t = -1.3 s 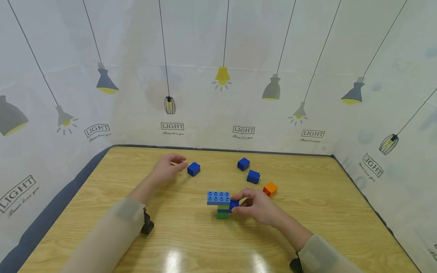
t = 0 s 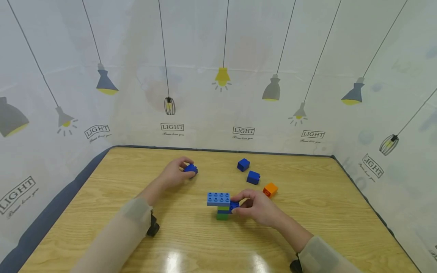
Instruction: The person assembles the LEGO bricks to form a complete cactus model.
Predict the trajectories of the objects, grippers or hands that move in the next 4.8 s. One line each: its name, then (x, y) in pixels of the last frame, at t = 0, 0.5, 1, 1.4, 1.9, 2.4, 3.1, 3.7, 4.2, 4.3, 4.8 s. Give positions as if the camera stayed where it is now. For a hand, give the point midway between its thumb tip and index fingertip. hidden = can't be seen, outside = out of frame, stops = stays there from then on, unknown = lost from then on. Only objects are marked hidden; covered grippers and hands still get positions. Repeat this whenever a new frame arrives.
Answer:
dark blue square brick: (192, 170) (189, 172) (193, 175) (196, 179) (203, 188) (205, 190) stops
left hand: (196, 166) (193, 167) (198, 172) (201, 176) (209, 183) (211, 187) stops

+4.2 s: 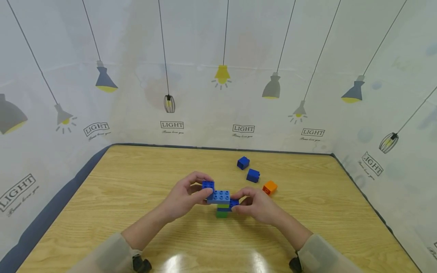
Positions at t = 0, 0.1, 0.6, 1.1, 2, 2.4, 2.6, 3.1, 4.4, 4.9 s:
right hand: (232, 200) (231, 200) (232, 200) (232, 200) (232, 200) (232, 200) (231, 201) (232, 200) (256, 199) (274, 202)

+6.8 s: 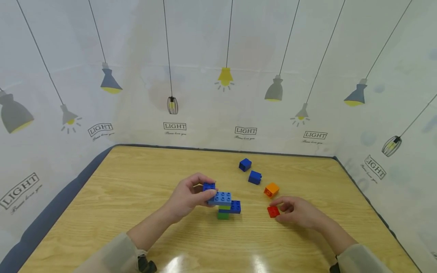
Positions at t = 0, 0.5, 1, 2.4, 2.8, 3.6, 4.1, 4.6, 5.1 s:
flat red square brick: (273, 212) (276, 210) (269, 206) (243, 202) stops
right hand: (271, 209) (272, 207) (266, 203) (241, 198) stops

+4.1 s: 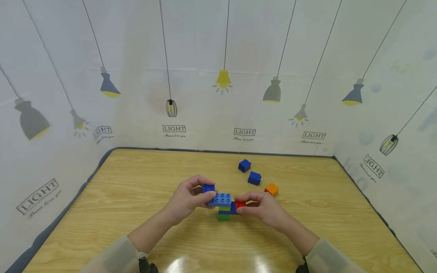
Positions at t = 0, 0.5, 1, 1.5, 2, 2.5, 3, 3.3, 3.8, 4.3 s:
right hand: (236, 200) (236, 201) (238, 201) (238, 201) (252, 200) (270, 199) (279, 195) (278, 190) (273, 184) (269, 187)

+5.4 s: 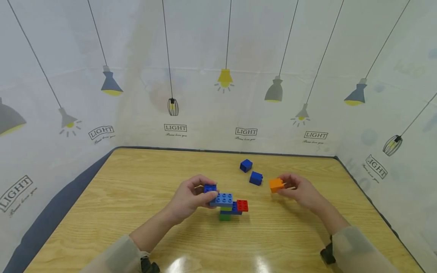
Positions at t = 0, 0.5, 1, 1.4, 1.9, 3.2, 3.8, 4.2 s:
orange square brick: (277, 185) (270, 184) (255, 186) (240, 190) (230, 192) stops
right hand: (274, 182) (269, 181) (252, 183) (238, 186) (229, 187) stops

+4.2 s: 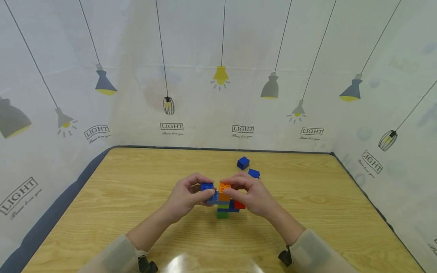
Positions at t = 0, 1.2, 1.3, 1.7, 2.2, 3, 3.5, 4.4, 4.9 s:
right hand: (223, 185) (244, 184) (248, 184) (260, 183) (264, 176) (259, 170) (254, 170) stops

